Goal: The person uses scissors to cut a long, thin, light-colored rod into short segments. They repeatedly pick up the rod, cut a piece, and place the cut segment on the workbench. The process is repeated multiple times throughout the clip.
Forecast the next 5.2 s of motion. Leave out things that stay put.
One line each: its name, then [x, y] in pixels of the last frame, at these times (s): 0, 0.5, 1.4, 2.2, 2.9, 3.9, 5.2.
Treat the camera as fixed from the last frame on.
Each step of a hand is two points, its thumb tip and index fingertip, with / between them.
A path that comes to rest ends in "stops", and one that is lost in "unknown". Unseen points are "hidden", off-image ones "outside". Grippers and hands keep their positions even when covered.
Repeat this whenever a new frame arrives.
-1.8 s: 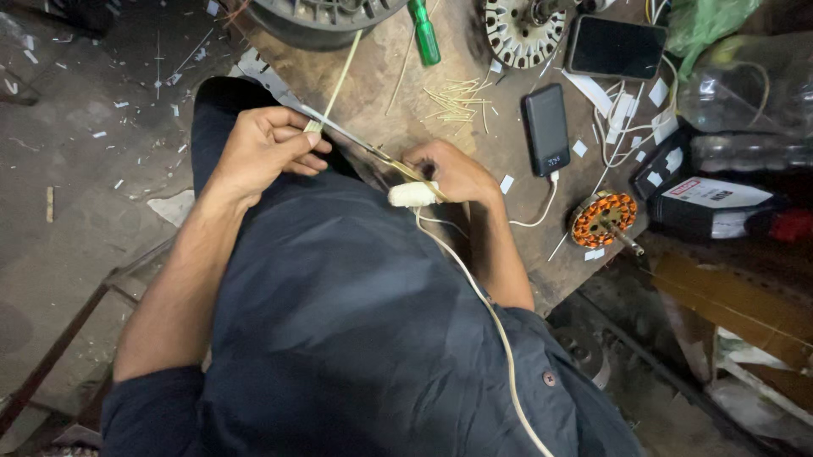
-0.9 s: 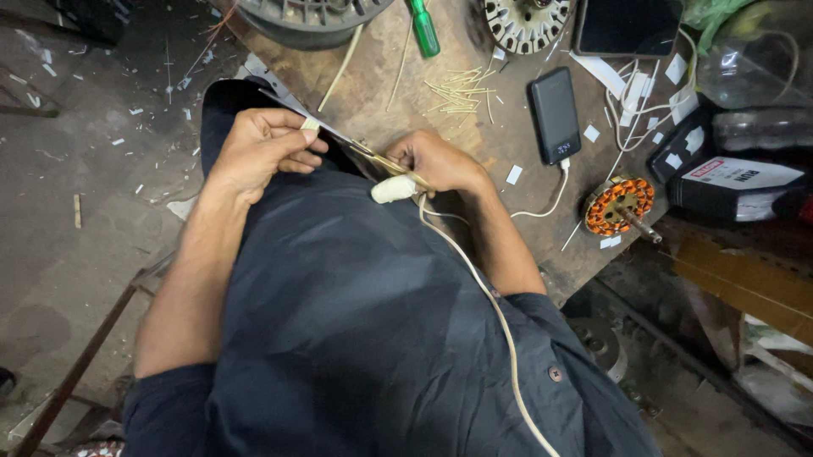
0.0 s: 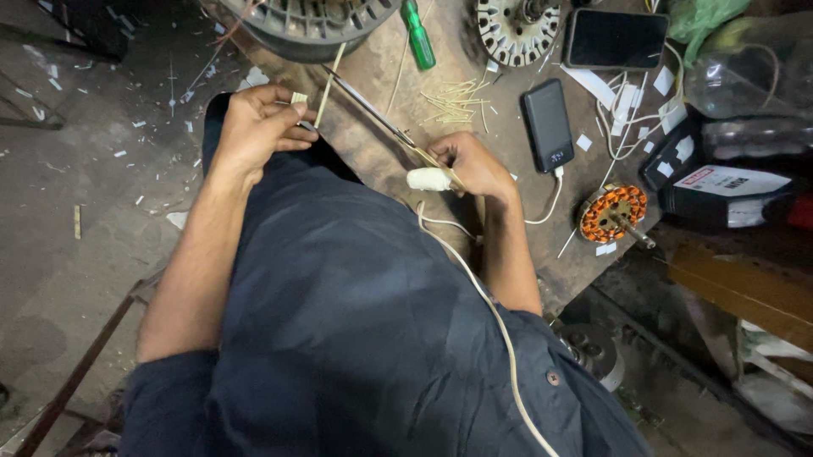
large brass-handled scissors: [404, 138] [395, 142] [369, 145] [416, 141] [408, 136] [390, 146] [584, 184]
long thin cream rod: [329, 86] [322, 81] [370, 68] [355, 84] [347, 71] [383, 72] [432, 46]
bunch of short cream rod segments: [299, 99] [307, 107] [323, 127] [335, 99] [329, 99] [339, 122] [521, 125]
left hand: [301, 107]/[304, 104] [308, 112]/[314, 110] [325, 133]/[330, 127] [334, 104]/[336, 98] [333, 108]/[337, 100] [340, 129]/[345, 121] [520, 133]/[525, 128]
right hand: [430, 177]/[436, 177] [415, 182]/[426, 179] [379, 194]/[405, 176] [427, 183]/[442, 182] [423, 178]/[435, 177] [408, 191]/[426, 179] [568, 226]/[577, 229]

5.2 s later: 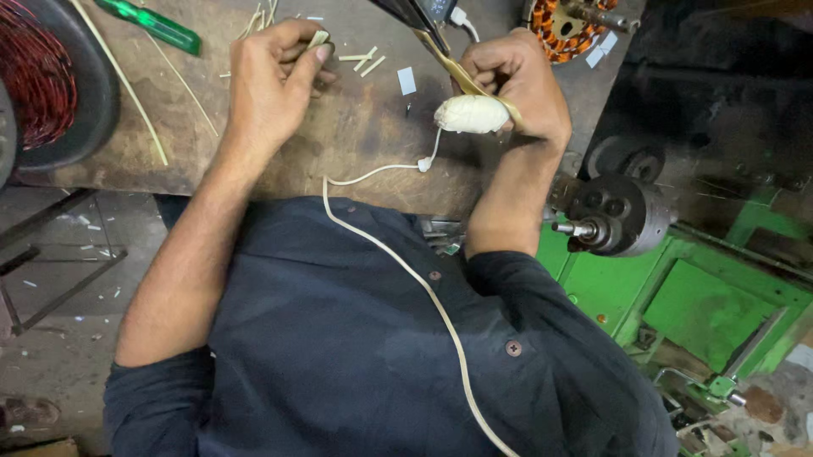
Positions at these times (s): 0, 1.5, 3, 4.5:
large brass-handled scissors: [434, 46] [380, 119] [242, 164] [284, 149]
long thin cream rod: [123, 79] [118, 95] [132, 127] [158, 106]
bunch of short cream rod segments: [318, 41] hidden hidden [163, 173]
left hand: [323, 51]/[327, 36] [136, 139]/[128, 130] [176, 192]/[184, 183] [163, 174]/[170, 174]
right hand: [449, 116]/[476, 100] [418, 176]/[434, 134] [287, 199]/[301, 167] [332, 176]/[334, 147]

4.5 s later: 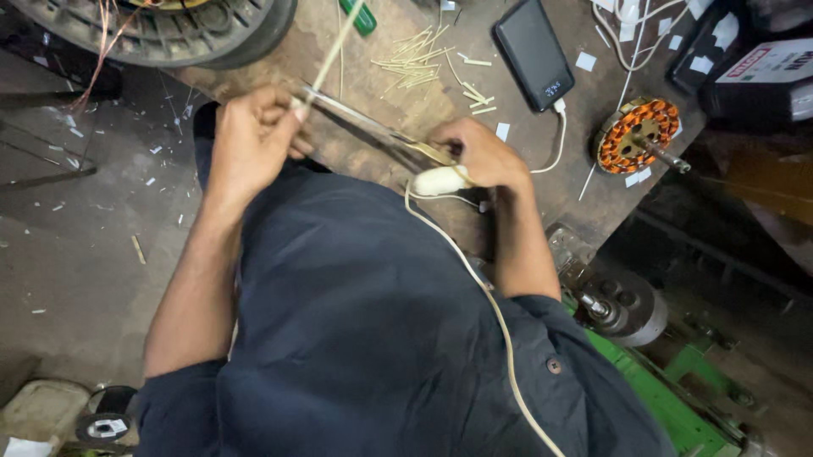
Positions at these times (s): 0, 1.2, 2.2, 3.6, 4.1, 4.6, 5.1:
large brass-handled scissors: [401, 138] [352, 137] [446, 105] [376, 109] [373, 125] [375, 110] [396, 140]
long thin cream rod: [333, 53] [328, 60] [293, 26] [311, 44] [349, 53] outside outside
bunch of short cream rod segments: [297, 105] hidden [307, 57] [307, 82] [322, 110] [328, 92] [465, 122]
left hand: [300, 107]/[300, 109] [303, 127]/[309, 120] [307, 65]/[300, 55] [313, 89]/[320, 83] [324, 116]/[331, 109] [333, 100]/[335, 95] [451, 123]/[469, 110]
right hand: [430, 178]/[441, 157] [372, 189]/[393, 157] [457, 155]/[479, 153] [383, 161]/[409, 150] [386, 182]/[409, 148] [385, 164]/[416, 152] [404, 197]/[429, 181]

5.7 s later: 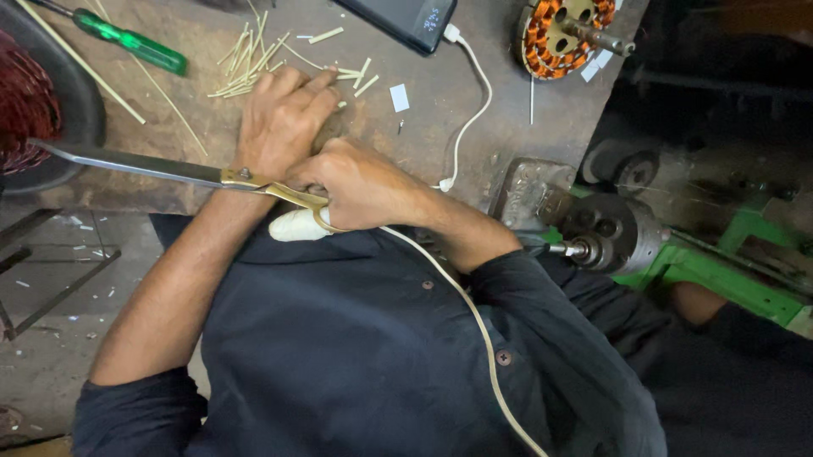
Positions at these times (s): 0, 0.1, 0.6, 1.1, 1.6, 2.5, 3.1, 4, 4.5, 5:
large brass-handled scissors: [241, 179] [245, 179] [242, 184] [244, 183] [247, 189] [328, 143] [228, 166] [243, 179] [221, 189] [268, 153]
long thin cream rod: [86, 66] [86, 66] [86, 66] [86, 66] [86, 66] [76, 93] [93, 152] [127, 140] [158, 142] [81, 127]
left hand: [331, 120]/[333, 99] [331, 106]/[334, 88] [317, 46]/[323, 36] [339, 65]/[346, 55] [333, 45]/[332, 34] [128, 138]/[102, 125] [146, 170]/[162, 162] [166, 182]/[174, 171] [183, 184]/[188, 178] [144, 164]/[138, 159]
right hand: [283, 238]/[296, 199] [282, 236]/[293, 199] [281, 240]/[314, 205] [283, 240]/[319, 203] [284, 244]/[316, 206] [356, 197]/[363, 169] [266, 210]/[288, 180] [279, 219]/[291, 180] [253, 234]/[269, 195] [301, 182]/[307, 165]

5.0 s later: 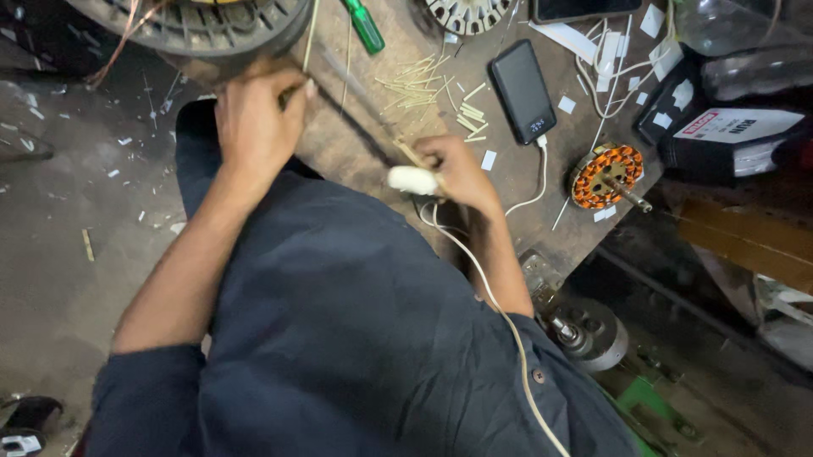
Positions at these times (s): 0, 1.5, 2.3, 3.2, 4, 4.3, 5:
large brass-handled scissors: [396, 140] [395, 130] [375, 142] [459, 117] [459, 117] [454, 117] [414, 131]
long thin cream rod: [311, 36] [352, 74] [360, 94] hidden hidden [352, 32] [382, 89]
bunch of short cream rod segments: hidden [330, 96] hidden hidden hidden hidden [351, 71]
left hand: [306, 88]/[300, 82] [331, 103]/[338, 100] [322, 118]/[329, 116] [333, 44]/[341, 28] [332, 58]/[337, 44] [332, 55]/[329, 48] [357, 80]/[359, 80]
right hand: [405, 176]/[418, 166] [399, 179]/[424, 162] [380, 197]/[415, 169] [450, 151]/[464, 158] [452, 153]/[468, 158] [451, 157]/[467, 165] [419, 179]/[447, 173]

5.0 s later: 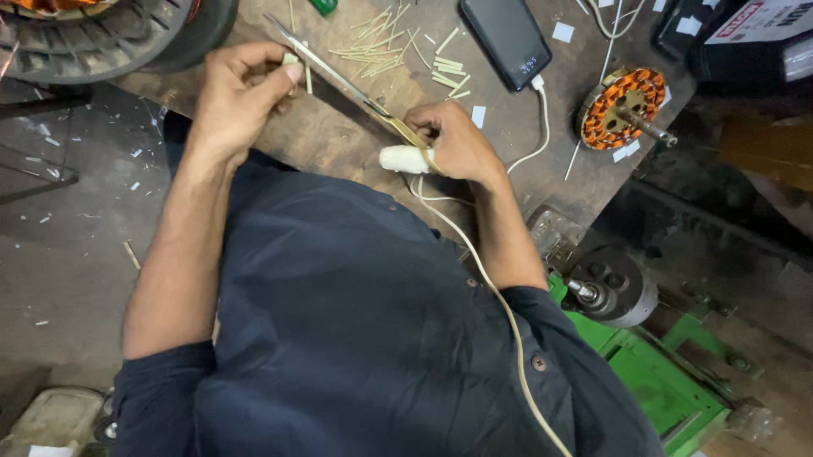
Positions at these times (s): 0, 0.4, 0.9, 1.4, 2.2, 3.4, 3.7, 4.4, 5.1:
large brass-handled scissors: [377, 108] [373, 106] [379, 116] [369, 119] [408, 102] [711, 141] [704, 135] [696, 130] [675, 125]
long thin cream rod: [307, 76] [304, 62] [304, 64] [326, 86] hidden hidden hidden hidden hidden
bunch of short cream rod segments: [291, 60] [291, 63] [298, 71] [307, 76] [323, 83] [495, 145] [491, 136] [493, 101] [495, 63]
left hand: [299, 68]/[303, 67] [296, 67]/[303, 65] [305, 81]/[309, 70] [316, 107]/[319, 94] [322, 97]/[329, 83] [463, 142]/[485, 131] [464, 132]/[483, 122] [463, 89]/[478, 79] [494, 70]/[501, 59]
right hand: [392, 159]/[424, 146] [381, 158]/[416, 147] [393, 164]/[425, 150] [383, 182]/[415, 138] [420, 149]/[432, 132] [691, 140]/[691, 145] [686, 139]/[685, 146] [677, 141]/[675, 147] [670, 138]/[667, 147]

